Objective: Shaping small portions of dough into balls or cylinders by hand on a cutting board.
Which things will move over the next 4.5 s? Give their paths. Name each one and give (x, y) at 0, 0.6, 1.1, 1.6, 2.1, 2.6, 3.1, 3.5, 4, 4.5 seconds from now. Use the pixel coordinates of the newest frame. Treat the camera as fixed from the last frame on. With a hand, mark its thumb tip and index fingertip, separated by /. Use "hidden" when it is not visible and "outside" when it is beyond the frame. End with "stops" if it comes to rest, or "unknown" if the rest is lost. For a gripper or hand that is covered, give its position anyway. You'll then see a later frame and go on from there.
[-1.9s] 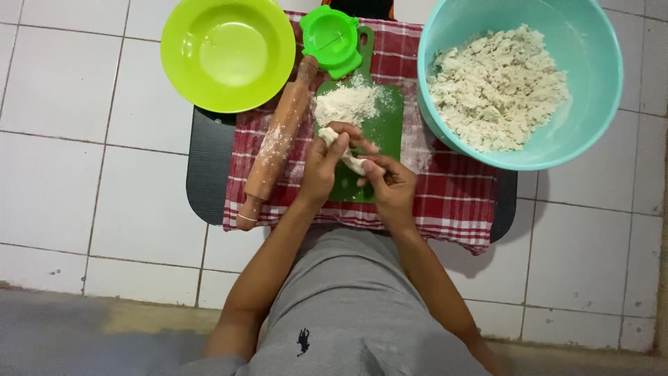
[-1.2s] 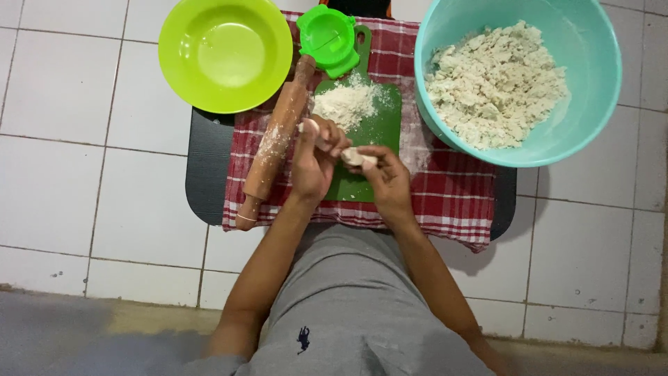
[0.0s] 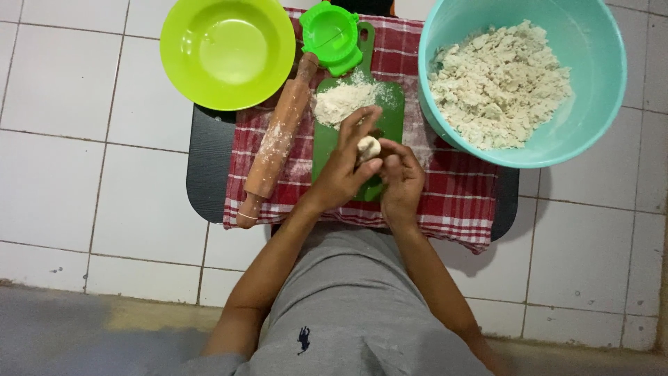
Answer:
small piece of white dough: (367, 148) (352, 147) (350, 147) (353, 144) (341, 143) (329, 137) (314, 138) (322, 142) (359, 137) (347, 133)
left hand: (379, 157)/(379, 106) (366, 147)/(388, 141) (357, 142)/(373, 144) (367, 146)/(377, 139) (350, 138)/(362, 140) (315, 129)/(346, 121) (272, 134)/(326, 139) (295, 124)/(324, 147) (353, 135)/(369, 114) (363, 140)/(365, 135)
right hand: (392, 156)/(384, 145) (358, 170)/(369, 141) (345, 179)/(351, 157) (369, 160)/(368, 143) (347, 173)/(358, 147) (341, 179)/(349, 173) (346, 175)/(345, 165) (351, 169)/(350, 152) (377, 156)/(383, 137) (385, 176)/(393, 131)

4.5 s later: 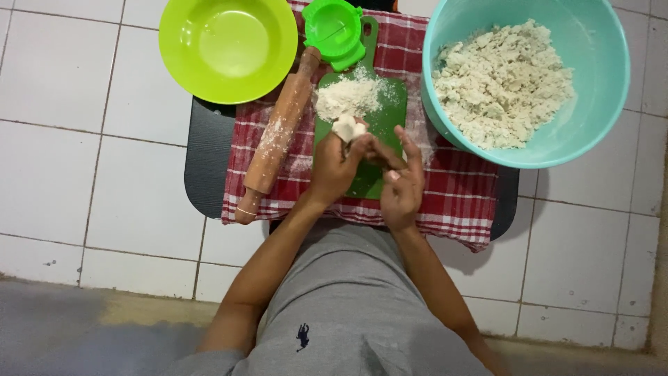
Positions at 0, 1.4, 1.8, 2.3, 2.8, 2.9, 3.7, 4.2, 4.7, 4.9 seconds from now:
small piece of white dough: (349, 129) (363, 151) (343, 145) (349, 155) (368, 143) (369, 141) (330, 157) (385, 168) (397, 182) (373, 141)
left hand: (365, 137)/(367, 132) (375, 156)/(381, 130) (355, 150)/(351, 133) (328, 125)/(345, 136) (358, 133)/(352, 93) (370, 138)/(362, 96) (342, 147)/(345, 166) (393, 172)/(409, 136) (326, 141)/(355, 99) (329, 144)/(356, 106)
right hand: (386, 174)/(396, 128) (363, 166)/(364, 154) (371, 158)/(362, 147) (357, 165)/(360, 153) (383, 155)/(391, 130) (374, 158)/(393, 127) (375, 172)/(370, 153) (405, 153)/(382, 145) (422, 140)/(400, 182) (405, 140)/(377, 124)

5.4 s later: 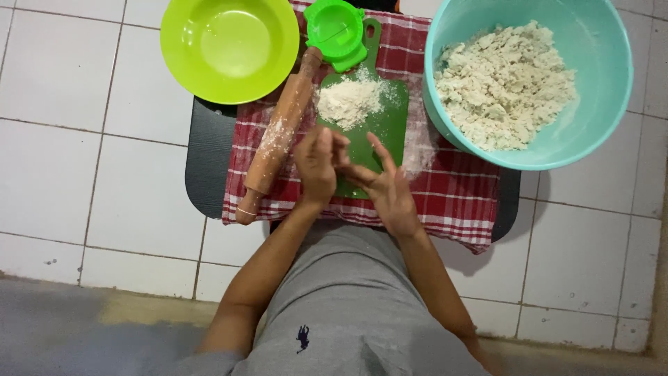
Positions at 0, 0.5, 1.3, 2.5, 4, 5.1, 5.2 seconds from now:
small piece of white dough: hidden hidden (375, 135) (369, 122) stops
left hand: (323, 130)/(347, 141) (399, 202)/(412, 148) (387, 143)/(386, 108) (376, 130)/(387, 124) (380, 112)/(387, 105) (369, 96)/(384, 113) (380, 102)/(389, 120)
right hand: (405, 167)/(369, 136) (396, 152)/(365, 139) (433, 139)/(384, 117) (403, 128)/(379, 115) (389, 114)/(369, 115) (379, 131)/(365, 121) (375, 135)/(365, 125)

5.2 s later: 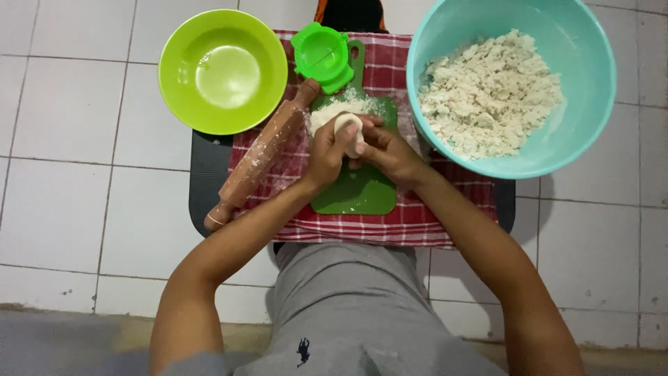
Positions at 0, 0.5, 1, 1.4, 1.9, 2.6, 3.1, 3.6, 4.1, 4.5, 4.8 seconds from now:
small piece of white dough: (350, 133) (351, 135) (357, 140) (366, 147) (362, 140) (362, 132) (353, 131) (353, 132) (355, 130) (352, 131) (349, 131)
left hand: (355, 116)/(367, 131) (335, 117)/(366, 117) (364, 132)/(374, 121) (376, 153)/(389, 122) (373, 140)/(377, 118) (377, 138)/(371, 96) (350, 121)/(369, 118) (360, 115)/(369, 107) (339, 125)/(362, 91) (353, 122)/(364, 107) (344, 128)/(358, 93)
right hand: (357, 147)/(348, 137) (364, 151)/(348, 139) (368, 148)/(371, 149) (376, 142)/(363, 151) (382, 137)/(366, 136) (371, 139)/(352, 114) (369, 135)/(355, 111) (362, 148)/(352, 107) (357, 153)/(357, 111) (353, 164)/(353, 110) (355, 164)/(353, 102)

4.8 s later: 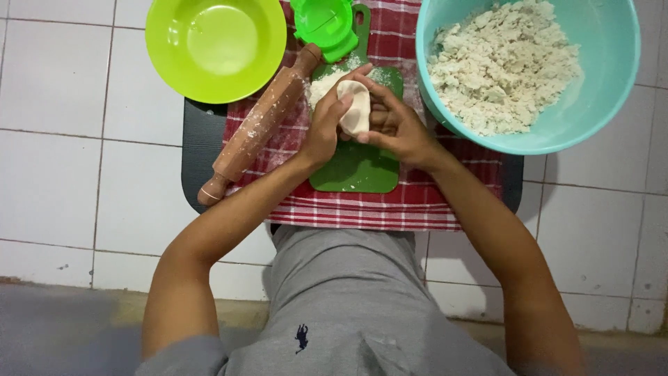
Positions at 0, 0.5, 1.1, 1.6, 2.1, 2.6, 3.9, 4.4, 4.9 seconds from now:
small piece of white dough: (355, 108) (353, 100) (361, 109) (368, 119) (370, 112) (365, 113) (364, 113) (361, 116) (368, 112)
left hand: (349, 103)/(366, 66) (367, 107)/(375, 90) (374, 110)/(380, 108) (368, 143)/(396, 115) (371, 110)/(383, 79) (372, 119)/(387, 89) (367, 102)/(381, 77) (367, 111)/(372, 63) (382, 120)/(392, 80)
right hand: (359, 143)/(360, 77) (390, 95)/(365, 81) (388, 103)/(355, 89) (377, 118)/(351, 102) (373, 133)/(358, 124) (363, 126)/(358, 131) (365, 130)/(353, 120) (363, 126)/(351, 120) (387, 104)/(366, 109)

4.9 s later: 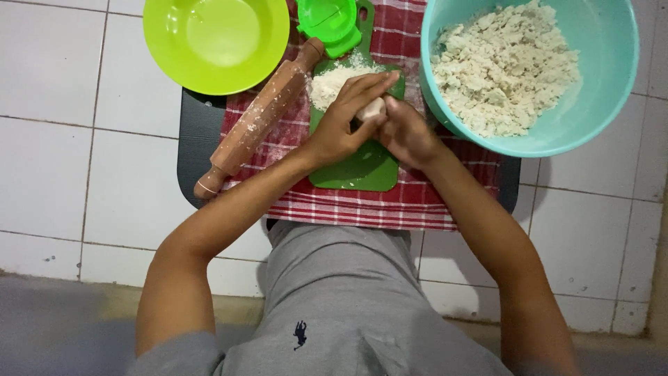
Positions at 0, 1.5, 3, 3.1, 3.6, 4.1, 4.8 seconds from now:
small piece of white dough: (371, 109) (358, 100) (357, 106) (357, 104) (355, 102) (363, 99) (358, 104)
left hand: (385, 117)/(397, 77) (362, 88)/(375, 73) (352, 89)/(377, 102) (349, 88)/(375, 102) (366, 91)/(374, 108) (366, 97)/(390, 81) (384, 118)/(382, 71)
right hand: (390, 101)/(368, 105) (364, 129)/(354, 103) (379, 108)/(353, 122) (380, 105)/(353, 116) (364, 128)/(357, 126) (395, 95)/(356, 101) (374, 124)/(359, 99)

